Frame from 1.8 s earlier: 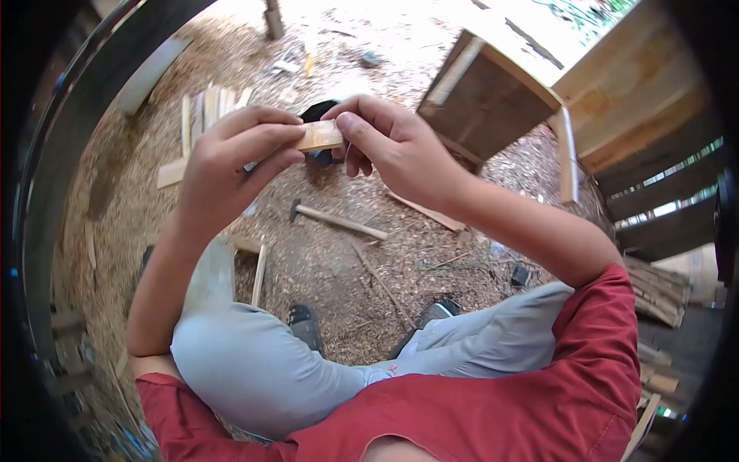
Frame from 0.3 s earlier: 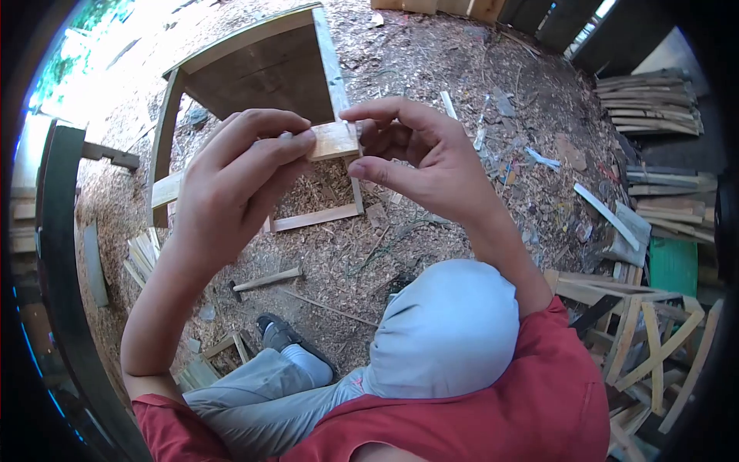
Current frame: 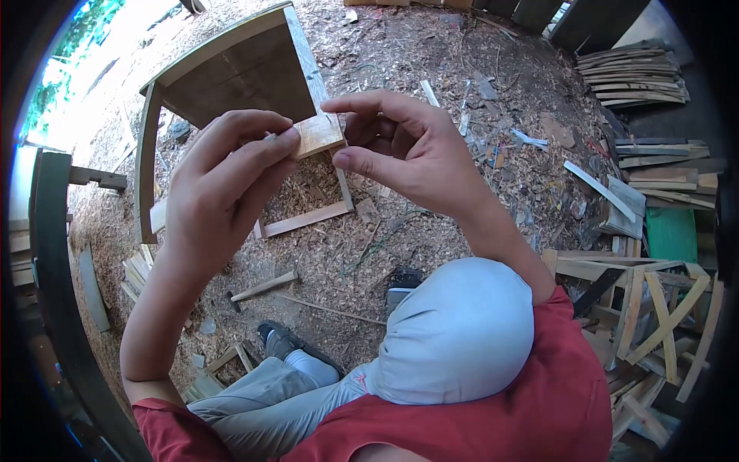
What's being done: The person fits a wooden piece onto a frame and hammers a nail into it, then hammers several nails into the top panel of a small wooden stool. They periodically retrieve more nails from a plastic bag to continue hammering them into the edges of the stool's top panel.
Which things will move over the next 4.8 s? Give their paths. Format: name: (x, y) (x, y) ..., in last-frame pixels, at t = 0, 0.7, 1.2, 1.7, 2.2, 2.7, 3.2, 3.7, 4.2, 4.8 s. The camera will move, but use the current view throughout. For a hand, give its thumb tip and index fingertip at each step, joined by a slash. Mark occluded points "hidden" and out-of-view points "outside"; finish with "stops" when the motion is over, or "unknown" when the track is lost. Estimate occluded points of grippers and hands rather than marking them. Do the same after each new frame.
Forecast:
light wooden slat: (303, 140) (297, 143) (298, 143) (298, 143) (231, 171) (220, 161) (110, 241) (137, 272) (117, 260) (206, 151)
hammer with wooden handle: (261, 288) (261, 288) (261, 288) (261, 288) (261, 288) (261, 288) (261, 288) (261, 288) (294, 262) (399, 156)
left hand: (288, 164)/(292, 138) (272, 171)/(284, 142) (275, 172)/(287, 143) (274, 173)/(286, 144) (304, 255)/(272, 248) (192, 135)/(247, 160) (92, 249)/(117, 253) (126, 275)/(145, 272) (102, 268)/(125, 255) (219, 138)/(233, 147)
right hand: (338, 162)/(328, 112) (330, 167)/(320, 120) (339, 147)/(322, 119) (332, 128)/(327, 121) (337, 130)/(330, 139) (332, 133)/(329, 135) (303, 256)/(312, 254) (275, 290)/(272, 284) (311, 261)/(312, 249) (413, 205)/(412, 205)

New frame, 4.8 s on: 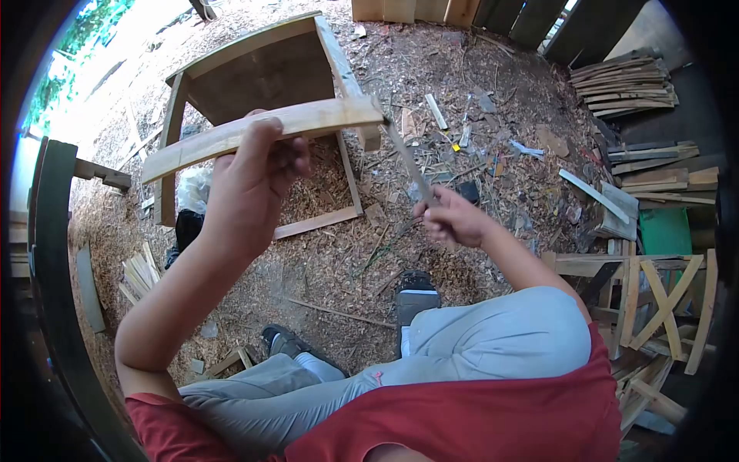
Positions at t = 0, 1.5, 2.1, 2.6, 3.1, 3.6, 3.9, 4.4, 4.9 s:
light wooden slat: (254, 128) (273, 144) (279, 143) (279, 145) (276, 147) (274, 150) (271, 156) (273, 156) (279, 160)
hammer with wooden handle: (408, 162) (391, 99) (392, 100) (395, 100) (397, 106) (401, 110) stops
left hand: (269, 117)/(280, 127) (268, 142)/(287, 153) (270, 144)/(285, 147) (270, 144)/(292, 152) (273, 149)/(285, 147) (271, 147)/(303, 148) (322, 126)/(345, 136) (347, 116)/(364, 121) (347, 119)/(364, 119)
right hand: (424, 204)/(423, 204) (374, 112)/(368, 134) (375, 114)/(371, 140) (378, 108)/(372, 141) (370, 124)/(373, 142) (375, 134)/(373, 139) (374, 135)/(374, 143) (375, 132)/(381, 139) (376, 134)/(384, 140)

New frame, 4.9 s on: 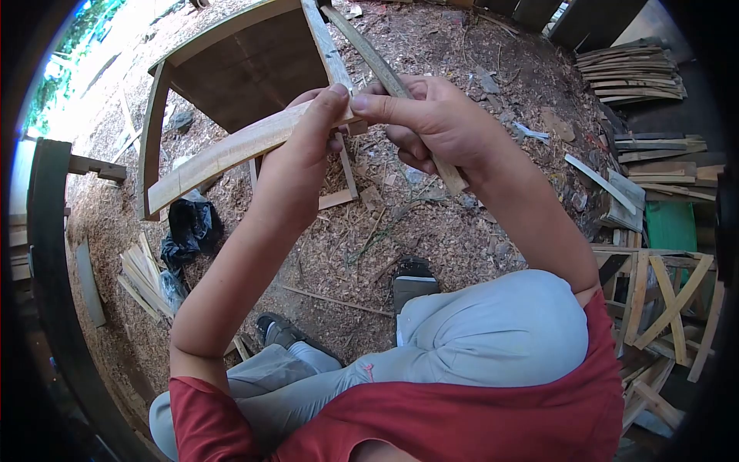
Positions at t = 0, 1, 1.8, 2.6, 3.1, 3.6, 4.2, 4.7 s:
light wooden slat: (252, 141) (248, 149) (240, 147) (241, 150) (242, 149) (244, 150) (240, 152) (231, 140)
hammer with wooden handle: (389, 81) (459, 52) (465, 72) (419, 107) (430, 99) (491, 67) (466, 39) outside
right hand: (355, 106)/(369, 114) (447, 87)/(439, 64) (493, 118)/(469, 107) (469, 149)/(427, 96) (476, 149)/(436, 96) (508, 126)/(491, 53) (500, 93)/(474, 16) outside

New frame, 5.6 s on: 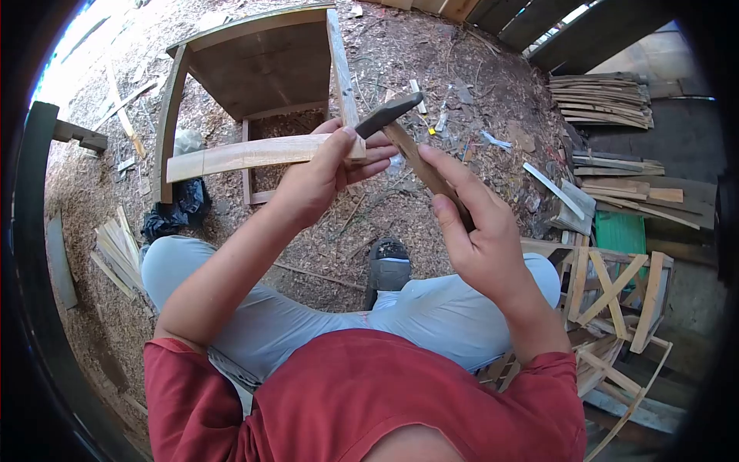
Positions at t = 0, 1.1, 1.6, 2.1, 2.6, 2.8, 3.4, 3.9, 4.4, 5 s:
hammer with wooden handle: (420, 165) (423, 153) (449, 135) (415, 155) (486, 117) (445, 129) (439, 134) (470, 103) (479, 86) (470, 91)
left hand: (350, 126)/(366, 120) (349, 117)/(369, 115) (352, 118)/(364, 112) (348, 115)/(369, 116) (356, 117)/(373, 116) (355, 117)/(373, 117) (357, 118)/(374, 119) (350, 109)/(368, 109) (355, 115)/(371, 118) (355, 117)/(371, 119)
right hand: (440, 202)/(429, 150) (446, 193)/(426, 141) (461, 189)/(452, 122) (456, 196)/(440, 144) (493, 160)/(503, 88) (468, 171)/(445, 118) (467, 174)/(441, 127) (479, 159)/(453, 92) (492, 140)/(485, 68) (469, 158)/(447, 99)

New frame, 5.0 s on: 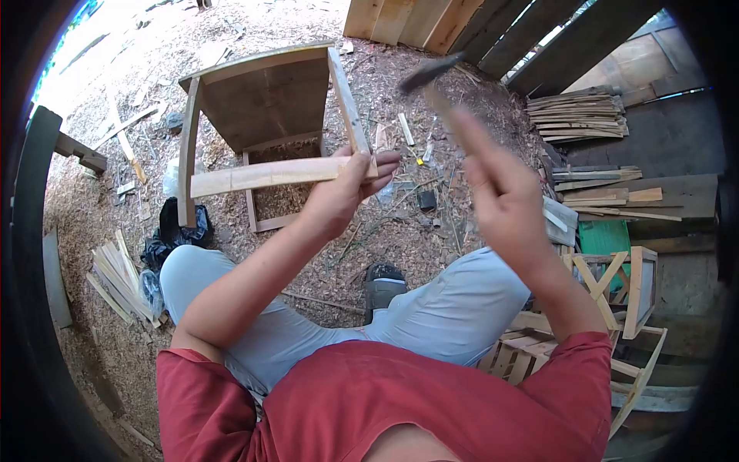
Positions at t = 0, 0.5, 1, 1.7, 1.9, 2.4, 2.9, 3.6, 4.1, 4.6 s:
light wooden slat: (282, 172) (282, 174) (283, 169) (285, 149) (288, 167) (230, 193) (160, 226) (208, 183) (198, 187) (205, 311)
hammer with wooden handle: (460, 129) (423, 176) (419, 152) (413, 135) (428, 130) (375, 146) (310, 141) (333, 138) (305, 145) (297, 179)
left hand: (363, 152)/(374, 153) (360, 151)/(369, 152) (360, 148)/(378, 147) (360, 142)/(378, 144) (349, 145)/(370, 145) (314, 140)/(314, 137) (190, 159)/(230, 168) (252, 133)/(280, 144) (235, 149)/(264, 164) (211, 204)/(233, 215)
right hand: (460, 182)/(442, 137) (444, 198)/(423, 163) (396, 151)/(389, 149) (392, 136)/(392, 131) (406, 125)/(406, 130) (349, 169)/(346, 150) (281, 171)/(282, 151) (309, 173)/(312, 141) (287, 186)/(290, 160) (260, 161)/(276, 180)

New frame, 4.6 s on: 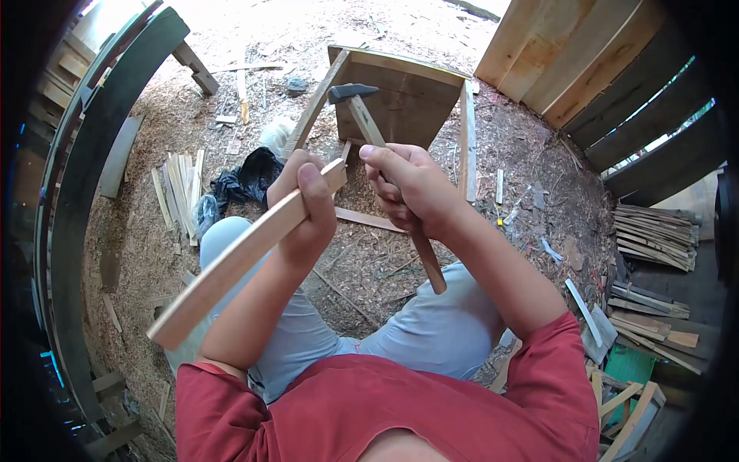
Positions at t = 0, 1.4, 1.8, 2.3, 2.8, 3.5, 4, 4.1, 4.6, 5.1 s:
light wooden slat: (254, 245) (215, 253) (202, 224) (123, 233) (143, 330) (179, 309) (187, 317) stops
hammer with wooden handle: (390, 179) (305, 211) (322, 181) (296, 180) (219, 231) (197, 272) (196, 271) (196, 275) (190, 282) (188, 283)
left hand: (308, 162)/(321, 182) (253, 184)/(266, 198) (242, 175)/(263, 197) (160, 166)/(172, 177) (151, 289)/(158, 292) (183, 328)/(184, 334) (190, 302)/(187, 302) stops
right hand: (366, 149)/(372, 171) (287, 176)/(289, 206) (296, 158)/(299, 174) (279, 190)/(281, 187) (205, 240)/(215, 239) (191, 286)/(194, 280) (201, 276)/(192, 269) (203, 278)/(188, 270) (206, 285)/(183, 281) (203, 286)/(182, 283)

